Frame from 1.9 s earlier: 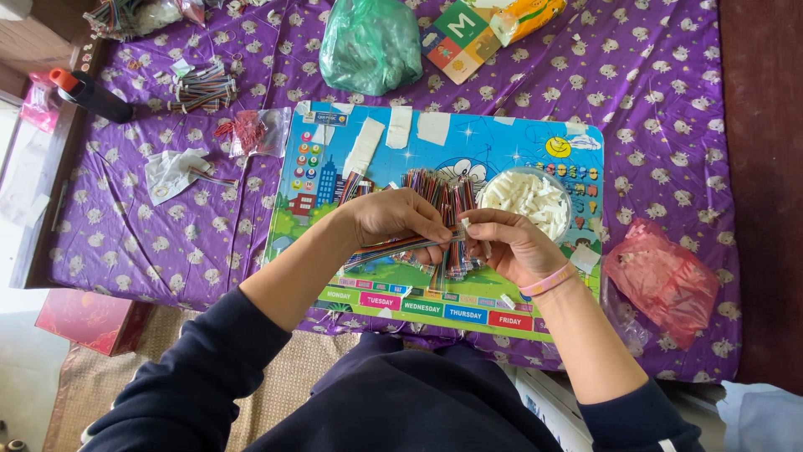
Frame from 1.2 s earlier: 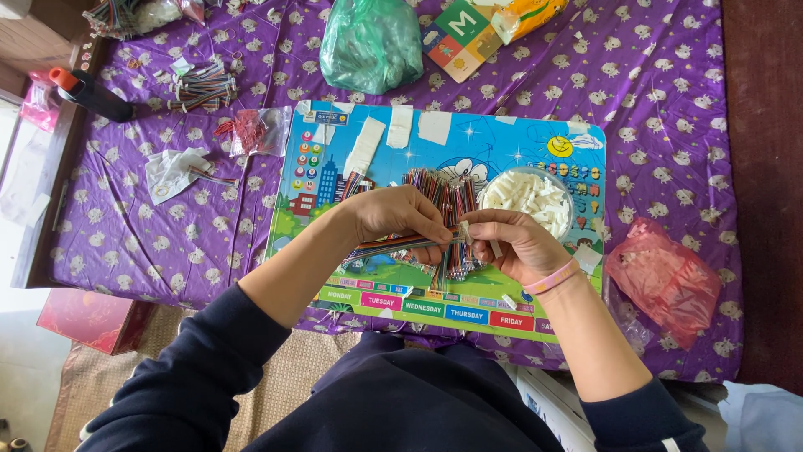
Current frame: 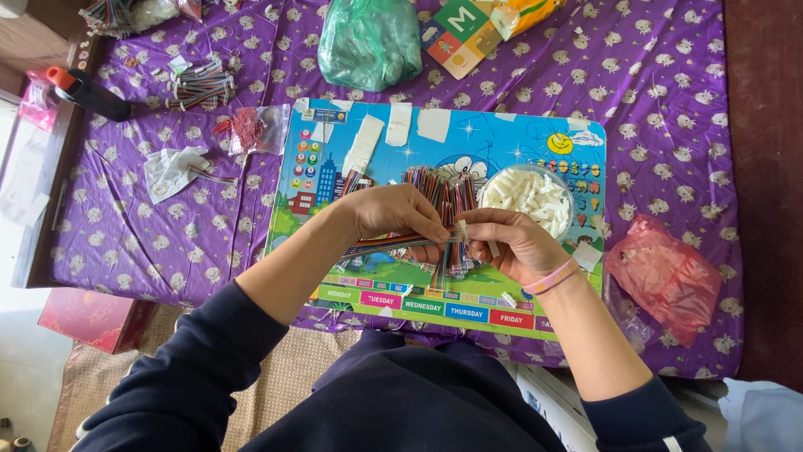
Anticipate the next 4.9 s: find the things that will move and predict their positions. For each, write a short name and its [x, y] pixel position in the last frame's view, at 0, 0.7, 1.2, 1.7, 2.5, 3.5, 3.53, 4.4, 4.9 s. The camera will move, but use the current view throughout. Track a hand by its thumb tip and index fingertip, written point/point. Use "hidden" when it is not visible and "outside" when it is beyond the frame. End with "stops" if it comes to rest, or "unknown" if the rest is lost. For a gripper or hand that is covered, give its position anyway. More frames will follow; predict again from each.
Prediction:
left hand: [442, 237]/[446, 240] [445, 242]/[448, 243] [448, 248]/[447, 250] [447, 253]/[445, 253] stops
right hand: [471, 232]/[461, 218] [468, 237]/[461, 223] [466, 241]/[463, 230] [463, 242]/[461, 234] [462, 242]/[458, 234] [460, 246]/[456, 237] stops

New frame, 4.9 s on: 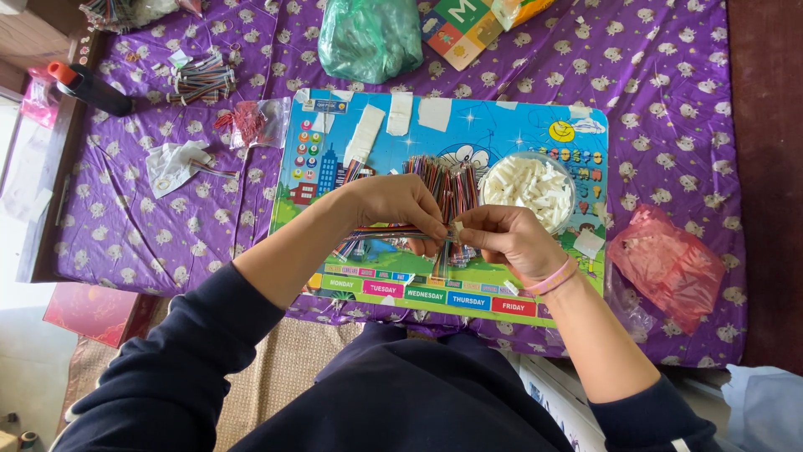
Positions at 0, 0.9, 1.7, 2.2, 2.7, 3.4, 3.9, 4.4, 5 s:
multicolored ribbon wire: [397, 231] [413, 215] [422, 195] [426, 190] [432, 179] [427, 187] [428, 190] [425, 190] [393, 206]
small white connector: [458, 227] [466, 216] [475, 206] [473, 204] [485, 193] [482, 200] [484, 203] [480, 201] [448, 199]
left hand: [445, 237]/[447, 238] [449, 225]/[451, 238] [455, 216]/[456, 234] [458, 211]/[457, 229] [469, 208]/[457, 200] [464, 217]/[464, 217] [466, 218]/[459, 222] [463, 217]/[456, 217] [437, 208]/[435, 214]
right hand: [458, 234]/[457, 223] [464, 224]/[463, 217] [470, 214]/[472, 210] [468, 212]/[470, 206] [484, 196]/[482, 195] [485, 203]/[482, 202] [486, 207]/[483, 205] [483, 206]/[481, 203] [472, 211]/[470, 213]

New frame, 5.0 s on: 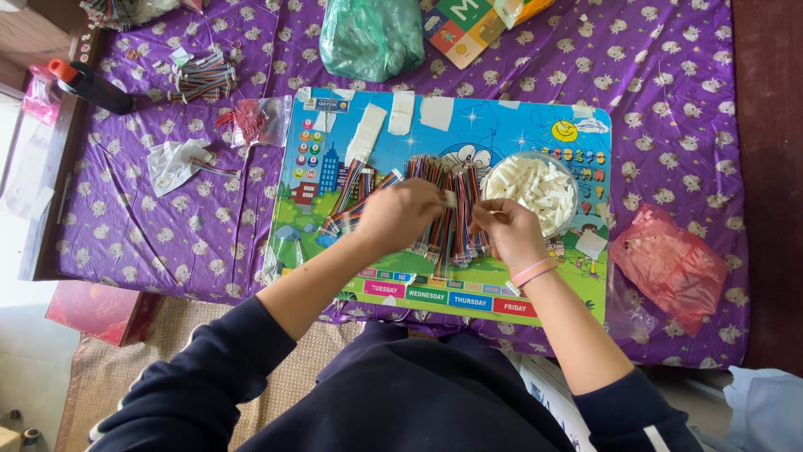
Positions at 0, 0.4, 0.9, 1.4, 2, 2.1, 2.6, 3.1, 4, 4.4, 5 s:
multicolored ribbon wire: [397, 207] [356, 213] [364, 208] stops
small white connector: [450, 198] [365, 171] stops
multicolored ribbon wire: hidden hidden [446, 223] [450, 201] [441, 177] [436, 182] [446, 253] [438, 256] [414, 252] [411, 245] [409, 237]
left hand: [439, 207]/[437, 213] [363, 193]/[358, 192] [439, 271]/[425, 289] [452, 237]/[445, 238] [467, 207]/[469, 223] [452, 174]/[460, 187] [479, 218]/[479, 221] [479, 217]/[479, 222] [463, 235]/[467, 238] [466, 235]/[468, 242] [461, 242]/[461, 244]
right hand: [474, 210]/[473, 212] [428, 264]/[457, 274] [443, 263]/[456, 290] [455, 247]/[446, 248] [459, 244]/[459, 248] [455, 243]/[456, 249] [472, 181]/[469, 196] [478, 187]/[473, 206] [475, 222]/[462, 201] [469, 238]/[460, 227] [485, 233]/[475, 223]

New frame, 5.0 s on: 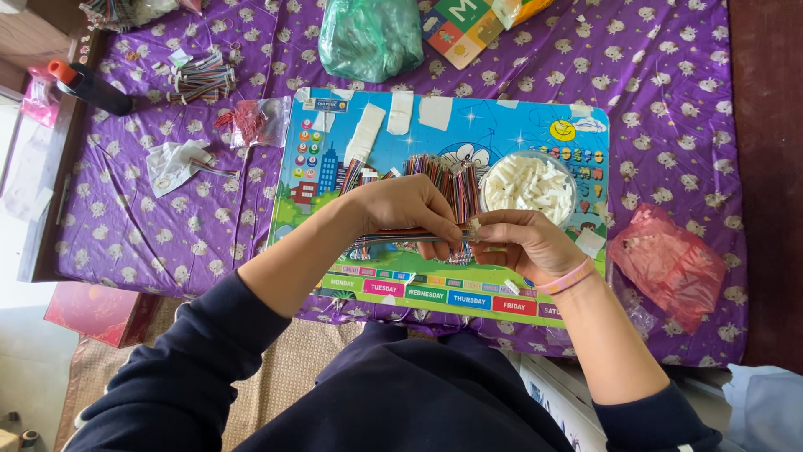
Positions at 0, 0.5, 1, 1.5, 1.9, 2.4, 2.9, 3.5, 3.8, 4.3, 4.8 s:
multicolored ribbon wire: [408, 236] [406, 231] [404, 228] [404, 229] [405, 231] [404, 234] [402, 241] [403, 242] [411, 230] [373, 213] [348, 198]
small white connector: [474, 225] [472, 222] [470, 222] [470, 223] [468, 225] [468, 228] [461, 229] [462, 233] [468, 222] [427, 195] [370, 162]
left hand: [460, 241]/[460, 244] [458, 240]/[460, 241] [455, 238]/[456, 239] [457, 238]/[457, 240] [455, 242]/[455, 243] [455, 241]/[456, 245] [454, 244]/[453, 249] [449, 243]/[447, 257] [462, 229]/[457, 249] [420, 208]/[418, 218] [435, 253]/[417, 225]
right hand: [483, 232]/[474, 222] [484, 231]/[475, 222] [479, 229]/[470, 222] [478, 232]/[470, 224] [473, 233]/[468, 226] [469, 237]/[468, 230] [462, 238]/[462, 233] [462, 242]/[462, 235] [472, 230]/[471, 227] [491, 213]/[484, 209] [518, 199]/[521, 190]

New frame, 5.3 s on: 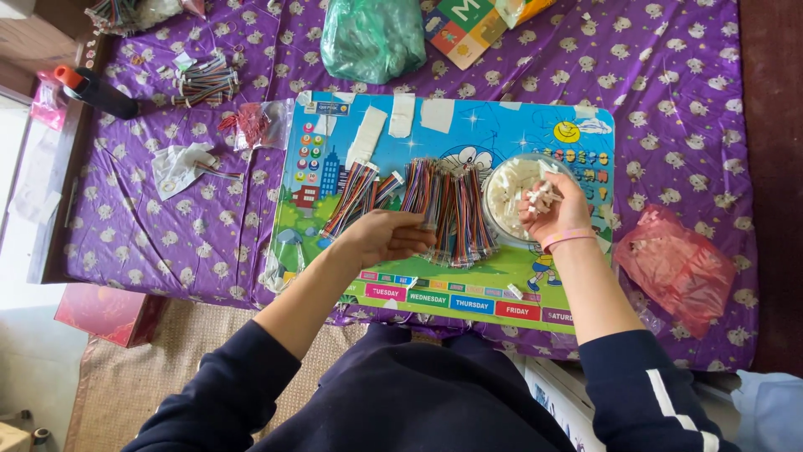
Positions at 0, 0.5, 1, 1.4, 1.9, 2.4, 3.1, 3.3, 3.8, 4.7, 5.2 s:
multicolored ribbon wire: [424, 205] [443, 171] [428, 174] [418, 168] [432, 164] [428, 182] [427, 250] [428, 251] [428, 250] [413, 251] [409, 248]
handful of white connectors: [541, 198] [467, 246] [465, 247] [541, 191] hidden hidden hidden hidden hidden [483, 209] [482, 217]
left hand: [424, 216]/[428, 229] [448, 213]/[446, 207] [450, 204]/[454, 203] [440, 198]/[447, 199] [457, 193]/[463, 197] [436, 160]/[447, 167] [472, 211]/[472, 217] [467, 209]/[465, 215] [472, 207]/[471, 214] [463, 227]/[467, 232] [460, 234]/[463, 239]
right hand: [547, 173]/[535, 188] [451, 219]/[445, 226] [442, 224]/[441, 225] [524, 186]/[523, 174] [453, 222]/[450, 235] [443, 231]/[447, 244] [461, 176]/[468, 207] [466, 171]/[484, 219] [472, 176]/[482, 213] [476, 215]/[468, 194] [480, 229]/[467, 220]

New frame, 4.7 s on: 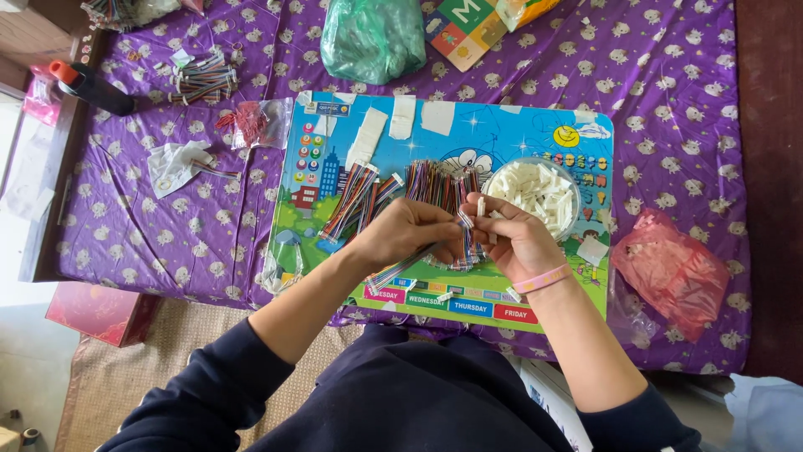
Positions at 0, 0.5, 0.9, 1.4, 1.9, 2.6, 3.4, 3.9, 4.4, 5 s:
multicolored ribbon wire: [414, 255] [411, 252] [410, 257] [412, 251] [411, 247] [410, 239] [411, 227] [410, 231] [411, 227] [411, 224]
handful of white connectors: [484, 213] [483, 221] [483, 228] [482, 236] [480, 233] [478, 221] stops
left hand: [465, 232]/[469, 237] [463, 239]/[465, 244] [466, 256]/[468, 258] [468, 252]/[470, 255] [467, 251]/[469, 250] [468, 239]/[469, 242] [463, 230]/[463, 230] stops
right hand: [477, 220]/[470, 198] [482, 234]/[468, 224] [475, 239]/[468, 234] [489, 240]/[480, 232] [490, 237]/[478, 230] [484, 227]/[475, 219] [481, 216]/[473, 213] [483, 222]/[478, 216] stops

